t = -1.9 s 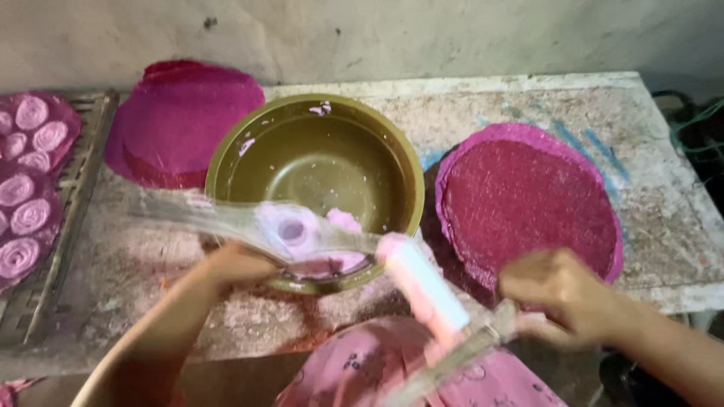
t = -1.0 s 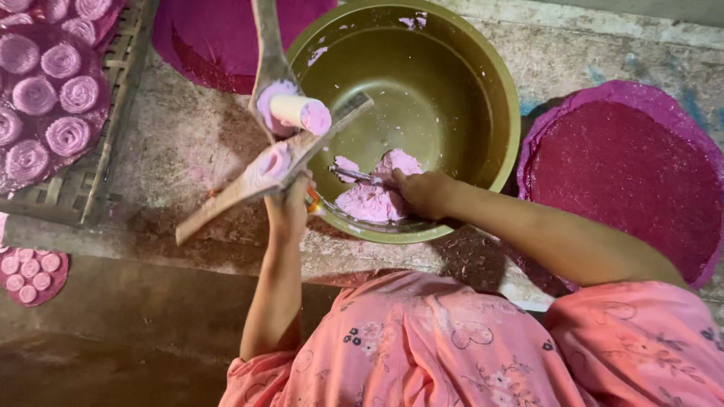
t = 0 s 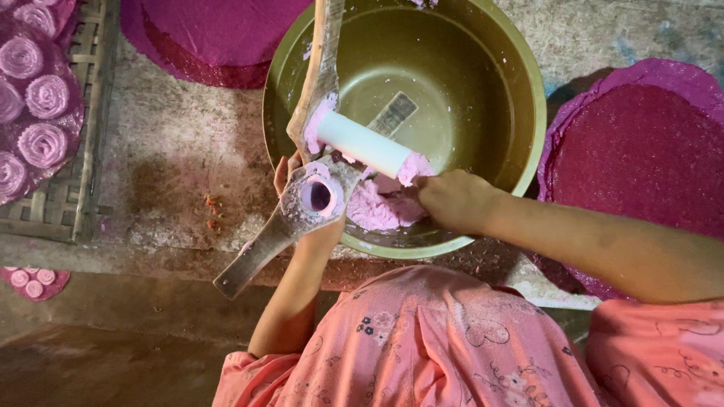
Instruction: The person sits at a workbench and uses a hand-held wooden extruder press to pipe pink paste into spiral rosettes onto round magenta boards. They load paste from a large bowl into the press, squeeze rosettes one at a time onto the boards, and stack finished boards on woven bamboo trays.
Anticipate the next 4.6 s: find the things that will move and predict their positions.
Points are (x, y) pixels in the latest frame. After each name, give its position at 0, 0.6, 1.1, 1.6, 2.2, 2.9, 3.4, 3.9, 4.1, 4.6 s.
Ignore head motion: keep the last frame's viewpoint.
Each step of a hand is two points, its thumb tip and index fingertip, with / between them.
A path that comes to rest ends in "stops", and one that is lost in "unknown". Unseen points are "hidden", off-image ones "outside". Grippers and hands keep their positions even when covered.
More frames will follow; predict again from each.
wooden press half with metal barrel: (315, 197) (344, 172) (350, 149) (355, 109) (380, 156) (372, 155) (339, 126) (344, 106) (361, 107) (370, 137)
wooden press half with white plunger: (319, 119) (393, 95) (391, 79) (370, 3) (436, 71) (441, 101) (372, 52) (349, 12) outside (427, 53)
metal knife: (402, 192) (499, 191) (491, 176) (465, 135) (463, 167) (448, 180) (452, 164) (409, 156) (419, 150) (434, 231)
lump of pink paste: (385, 203) (398, 192) stops
left hand: (346, 180)/(325, 153) (371, 154)/(363, 126) (382, 147)/(384, 137) (379, 103)/(375, 70) (391, 129)/(381, 81) (395, 156)/(400, 123) (363, 125)/(365, 115) (342, 104)/(334, 62) (363, 111)/(340, 57) (383, 168)/(397, 150)
right hand: (435, 209)/(439, 204) (521, 186)/(492, 172) (528, 187)/(514, 161) (465, 163)/(456, 128) (489, 169)/(471, 161) (484, 189)/(478, 170) (499, 179)/(482, 141) (437, 178)/(429, 156) (435, 165)/(427, 143) (482, 129)/(456, 56)

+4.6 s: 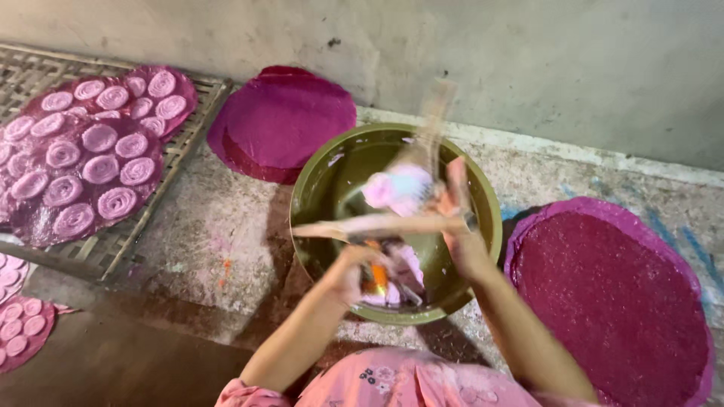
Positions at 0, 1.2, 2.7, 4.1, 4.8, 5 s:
wooden press half with metal barrel: (373, 232) (473, 268) (721, 335) (612, 311) (608, 330) (632, 313)
wooden press half with white plunger: (416, 175) (546, 264) outside (666, 308) (659, 326) (681, 308)
round magenta mesh board: (609, 305) (609, 305) (572, 299) (604, 296) stops
left hand: (381, 257)/(394, 245) (488, 301)/(497, 247) (505, 283)/(484, 272) (556, 221)/(577, 226) (545, 229)/(567, 240) (563, 220)/(589, 225)
right hand: (452, 226)/(437, 181) (609, 327)/(532, 301) outside/(720, 387) (722, 355)/(680, 387) (720, 373)/outside outside/(706, 391)

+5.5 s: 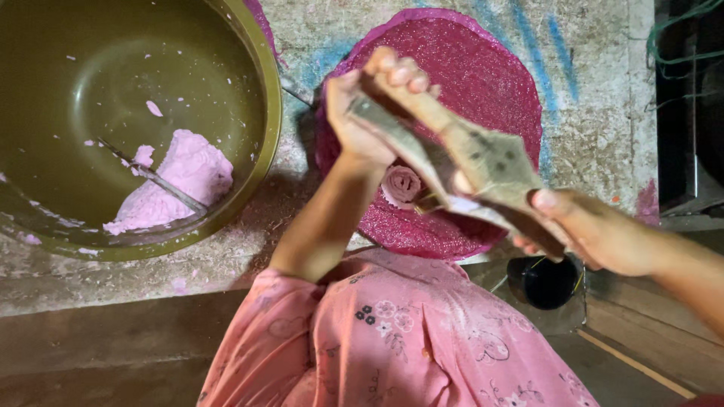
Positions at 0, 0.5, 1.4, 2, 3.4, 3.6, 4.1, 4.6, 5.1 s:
wooden press half with metal barrel: (441, 181) (399, 177) (477, 160) (553, 170) (445, 169) (419, 197) (400, 158) (407, 148) (418, 147)
wooden press half with white plunger: (489, 161) (442, 161) (523, 150) (609, 186) (496, 155) (463, 173) (434, 140) (449, 128) (459, 127)
round magenta mesh board: (430, 133) (430, 133) (430, 133) (430, 133) (443, 142) (434, 143) stops
left hand: (349, 68)/(382, 70) (303, 60)/(332, 67) (426, 168)/(435, 139) (393, 157)/(400, 156) (352, 133)/(339, 83) (282, 73)/(365, 72) (279, 52)/(318, 78) (267, 33)/(317, 60) (277, 33)/(328, 55)
right hand: (540, 193)/(512, 225) (489, 191)/(478, 232) (565, 199)/(521, 219) (609, 245)/(532, 205) (543, 202)/(478, 206) (507, 184)/(474, 217) (475, 160)/(479, 194) (492, 149)/(495, 184) (500, 146)/(498, 183)

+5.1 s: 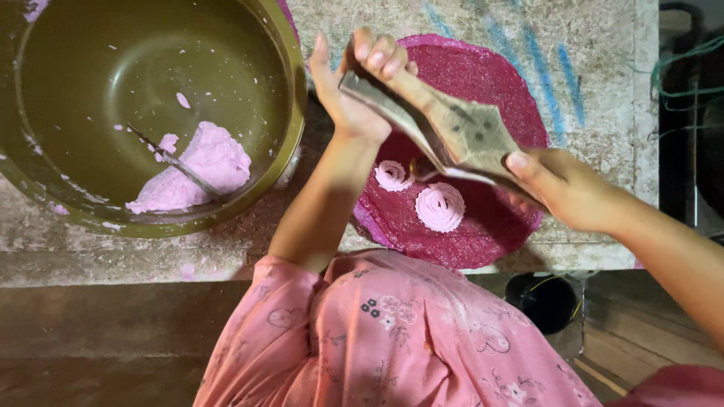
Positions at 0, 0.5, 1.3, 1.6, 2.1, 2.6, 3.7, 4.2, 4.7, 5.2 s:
wooden press half with metal barrel: (432, 153) (440, 165) (457, 150) (454, 144) (465, 116) (511, 150) (570, 186) (474, 167) (395, 149) (386, 147)
wooden press half with white plunger: (473, 136) (476, 147) (493, 137) (493, 139) (501, 112) (548, 161) (601, 205) (509, 167) (425, 138) (419, 137)
left hand: (311, 38)/(356, 61) (322, 50)/(361, 74) (359, 30)/(392, 57) (398, 58)/(434, 62) (397, 132)/(401, 109) (371, 165)/(373, 154) (354, 119)/(354, 101) (361, 144)/(334, 96) (295, 54)/(333, 82) (278, 48)/(321, 78)
right hand: (510, 156)/(505, 193) (514, 165)/(511, 205) (525, 162)/(516, 182) (532, 168)/(511, 175) (526, 146)/(503, 161) (559, 211)/(503, 192) (601, 253)/(530, 218) (541, 215)/(486, 218) (464, 158)/(463, 167) (461, 158)/(465, 176)

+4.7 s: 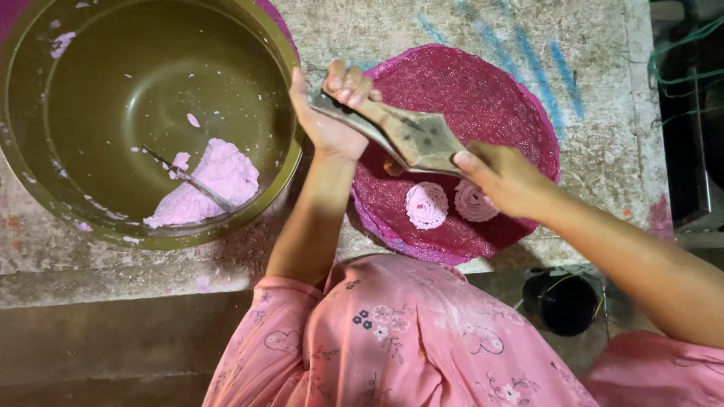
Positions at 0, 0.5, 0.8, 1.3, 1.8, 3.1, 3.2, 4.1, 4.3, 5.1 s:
wooden press half with metal barrel: (394, 153) (385, 151) (409, 144) (411, 141) (421, 162) (574, 200) (534, 194) (151, 241) (151, 196) (83, 146)
wooden press half with white plunger: (422, 140) (415, 139) (445, 129) (445, 127) (450, 147) (604, 189) (559, 184) (224, 369) (246, 211) (54, 54)
left hand: (295, 70)/(331, 93) (278, 65)/(319, 90) (296, 56)/(336, 81) (300, 53)/(341, 74) (325, 64)/(361, 86) (202, 152)/(193, 116) (206, 171)/(187, 132) (152, 235)/(181, 213) (130, 223)/(166, 212) (115, 138)/(62, 101)
right hand: (461, 158)/(462, 167) (457, 157)/(464, 175) (481, 150)/(486, 160) (480, 145)/(484, 156) (487, 164)/(483, 179) (582, 254)/(543, 232) (534, 247)/(514, 226) (254, 373)/(264, 321) (292, 181)/(283, 172) (184, 149)/(168, 124)

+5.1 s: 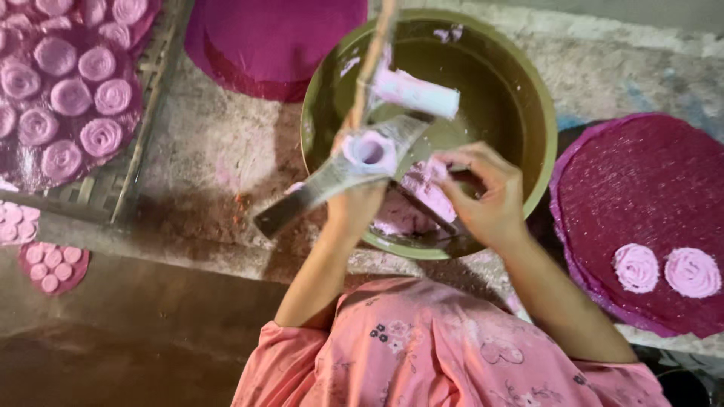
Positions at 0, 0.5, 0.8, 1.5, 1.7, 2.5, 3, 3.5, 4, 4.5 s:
wooden press half with metal barrel: (364, 156) (345, 172) (352, 176) (355, 181) (356, 180) (355, 179) (355, 185) (355, 183) (361, 167) (388, 166)
wooden press half with white plunger: (379, 81) (357, 102) (361, 110) (369, 112) (368, 111) (372, 109) (371, 115) (371, 113) (411, 99) (454, 133)
metal knife: (421, 206) (399, 192) (433, 188) (424, 166) (445, 168) (450, 162) (450, 178) (425, 218) (487, 197) (463, 182)
left hand: (390, 154)/(365, 117) (370, 166)/(347, 131) (380, 167)/(359, 134) (381, 170)/(363, 147) (379, 171)/(363, 147) (382, 169)/(363, 140) (379, 177)/(366, 151) (379, 175)/(367, 149) (386, 168)/(379, 130) (408, 170)/(405, 164)
right hand: (448, 175)/(450, 152) (418, 214)/(429, 205) (452, 193)/(447, 179) (431, 176)/(439, 175) (441, 177)/(459, 164) (482, 187)/(468, 170) (482, 196)/(482, 189) (443, 245)/(450, 242) (515, 214)/(498, 196) (510, 196)/(493, 182)

